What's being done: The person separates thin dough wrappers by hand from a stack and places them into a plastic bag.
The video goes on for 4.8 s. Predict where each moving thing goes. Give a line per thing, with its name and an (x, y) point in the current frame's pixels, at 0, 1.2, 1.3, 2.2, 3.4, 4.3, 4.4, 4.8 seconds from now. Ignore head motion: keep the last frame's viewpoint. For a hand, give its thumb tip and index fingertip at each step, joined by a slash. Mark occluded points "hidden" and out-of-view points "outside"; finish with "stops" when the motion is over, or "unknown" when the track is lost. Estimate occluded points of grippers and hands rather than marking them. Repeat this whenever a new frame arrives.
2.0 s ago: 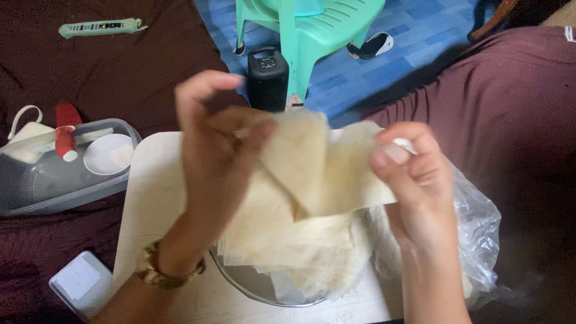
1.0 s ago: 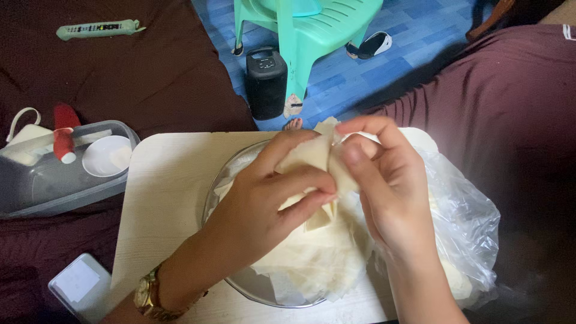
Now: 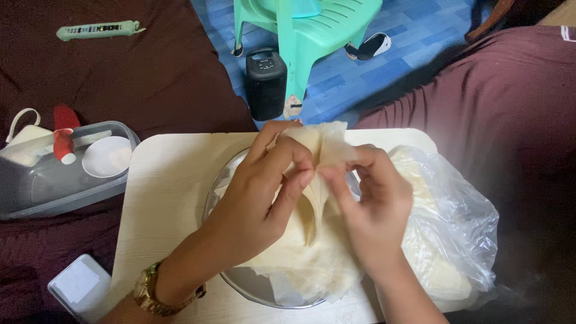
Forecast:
half-round bunch of dough wrappers: (315, 176) (291, 155) (286, 164) (66, 75) (311, 187) (263, 108) (272, 104) (208, 86)
thin dough wrapper: hidden hidden hidden hidden hidden (420, 127) (451, 122) (558, 203)
left hand: (308, 172)/(305, 168) (270, 140)/(260, 138) (279, 149)/(266, 150) (28, 74)/(48, 92) (301, 166)/(312, 161) (191, 112)/(168, 90) (187, 112)/(167, 92) (184, 85)/(184, 65)
right hand: (323, 173)/(336, 160) (368, 148)/(363, 141) (344, 149)/(335, 137) (427, 154)/(425, 151) (316, 192)/(329, 156) (503, 148)/(479, 141) (533, 152)/(512, 142) outside

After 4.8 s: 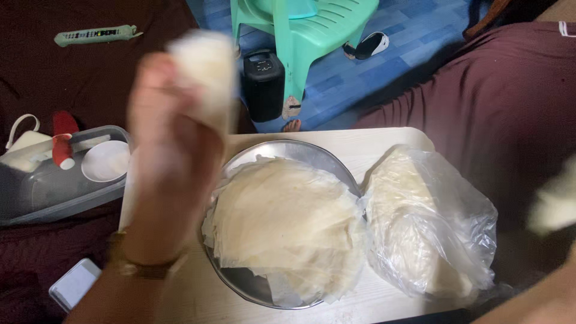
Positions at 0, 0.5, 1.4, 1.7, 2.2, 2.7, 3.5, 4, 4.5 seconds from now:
half-round bunch of dough wrappers: (209, 86) (408, 226) (418, 231) stops
thin dough wrapper: (556, 200) (517, 192) (333, 184) (349, 171) (336, 194) (319, 212) (316, 213) (317, 216) (323, 198)
left hand: (185, 85)/(185, 65) (388, 199)/(384, 189) (343, 197)/(336, 180) (328, 219)/(311, 140) (312, 195)/(312, 192) (316, 216)/(314, 209) (312, 206)/(305, 215) (318, 207)/(307, 210) (310, 200)/(301, 187)
right hand: outside outside (349, 197)/(355, 174) (402, 159)/(400, 142) (380, 173)/(395, 149) (328, 216)/(331, 190) (324, 225)/(338, 200) (332, 210)/(339, 211) (339, 205)/(352, 188)

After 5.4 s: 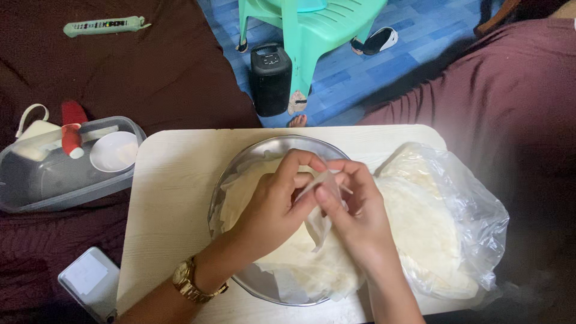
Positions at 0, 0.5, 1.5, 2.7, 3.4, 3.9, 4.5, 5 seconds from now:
thin dough wrapper: (320, 202) (308, 184) (301, 192) (324, 198) (340, 190) (424, 200) (350, 202) (290, 208)
thin torn dough wrapper: hidden hidden hidden hidden hidden (230, 126) (192, 114) (206, 123)
left hand: (321, 189)/(315, 169) (298, 163)/(305, 150) (295, 161)/(302, 150) (303, 216)/(309, 188) (225, 132)/(233, 124) (154, 101)/(189, 93) (158, 89)/(162, 94) (203, 100)/(198, 100)
right hand: (320, 193)/(327, 170) (316, 196)/(335, 170) (311, 213)/(314, 201) (337, 233)/(343, 221) (424, 213)/(391, 223) (537, 226)/(507, 232) (342, 205)/(331, 198) (346, 212)/(330, 204)

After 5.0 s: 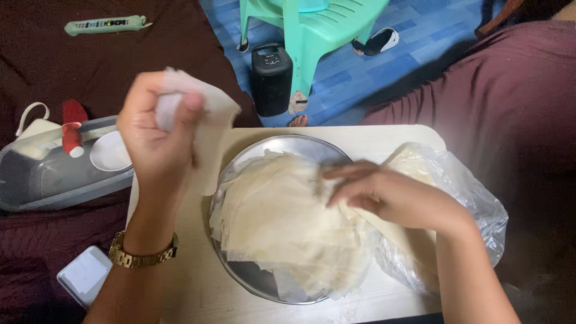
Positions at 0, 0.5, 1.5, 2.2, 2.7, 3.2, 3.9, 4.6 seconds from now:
half-round bunch of dough wrappers: (412, 238) (412, 238) (412, 238) (412, 238) (388, 224) (342, 202) (318, 185) (311, 182)
thin torn dough wrapper: (203, 121) (269, 181) (280, 195) hidden hidden hidden hidden hidden
left hand: (200, 98)/(194, 99) (278, 155)/(278, 148) (247, 195)/(229, 167) (316, 198)/(314, 180) (340, 202)/(345, 189) (309, 177)/(314, 184) (295, 167)/(291, 172) (305, 176)/(316, 165)
right hand: (344, 211)/(328, 203) (310, 200)/(315, 189) (323, 185)/(338, 161) (383, 207)/(380, 181) (390, 183)/(384, 183) (340, 155)/(343, 142) (354, 154)/(349, 156) (321, 167)/(324, 160)

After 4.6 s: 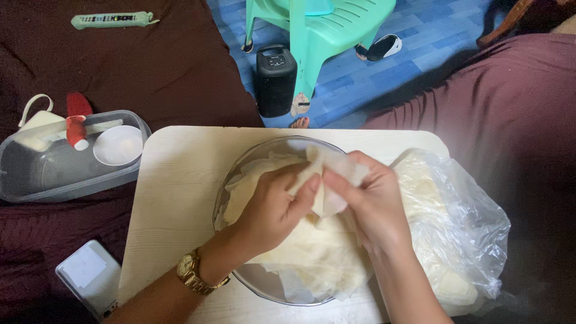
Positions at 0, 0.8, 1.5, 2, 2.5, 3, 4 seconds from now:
half-round bunch of dough wrappers: (322, 184) (257, 117) (150, 86) (151, 87) (250, 164) (297, 201) (306, 205)
thin dough wrapper: hidden (404, 148) (489, 194) (310, 202) hidden hidden hidden
left hand: (314, 179)/(324, 167) (188, 111)/(212, 106) (91, 84)/(120, 67) (86, 80)/(115, 64) (249, 134)/(255, 131) (305, 187)/(296, 182) (309, 190)/(300, 192)
right hand: (329, 171)/(332, 163) (451, 152)/(449, 164) (517, 179)/(518, 185) (338, 185)/(341, 181) (311, 194)/(318, 168) (316, 193)/(314, 172) (322, 195)/(321, 180)

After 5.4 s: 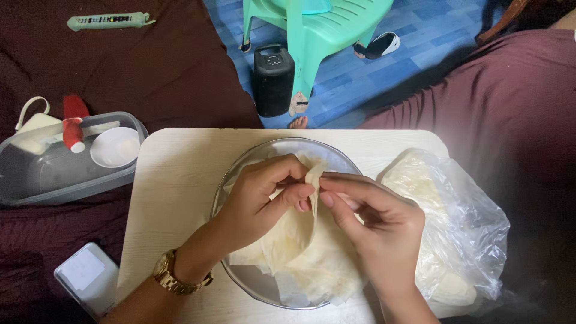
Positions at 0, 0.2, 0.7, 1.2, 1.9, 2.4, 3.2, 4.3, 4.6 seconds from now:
half-round bunch of dough wrappers: (304, 209) (304, 207) (312, 200) (313, 201) (314, 199) (311, 199) (318, 200) (315, 182) (315, 190)
left hand: (309, 189)/(305, 193) (306, 186)/(297, 193) (315, 204)/(309, 187) (312, 200)/(308, 184) (314, 202)/(299, 177) (321, 196)/(306, 191) (309, 197)/(301, 197) (290, 166)/(279, 167) (315, 181)/(315, 168)
right hand: (328, 199)/(328, 179) (324, 203)/(323, 182) (328, 204)/(327, 186) (326, 204)/(325, 186) (329, 198)/(327, 188) (326, 194)/(324, 182) (328, 189)/(338, 183) (353, 175)/(356, 169) (321, 182)/(322, 176)

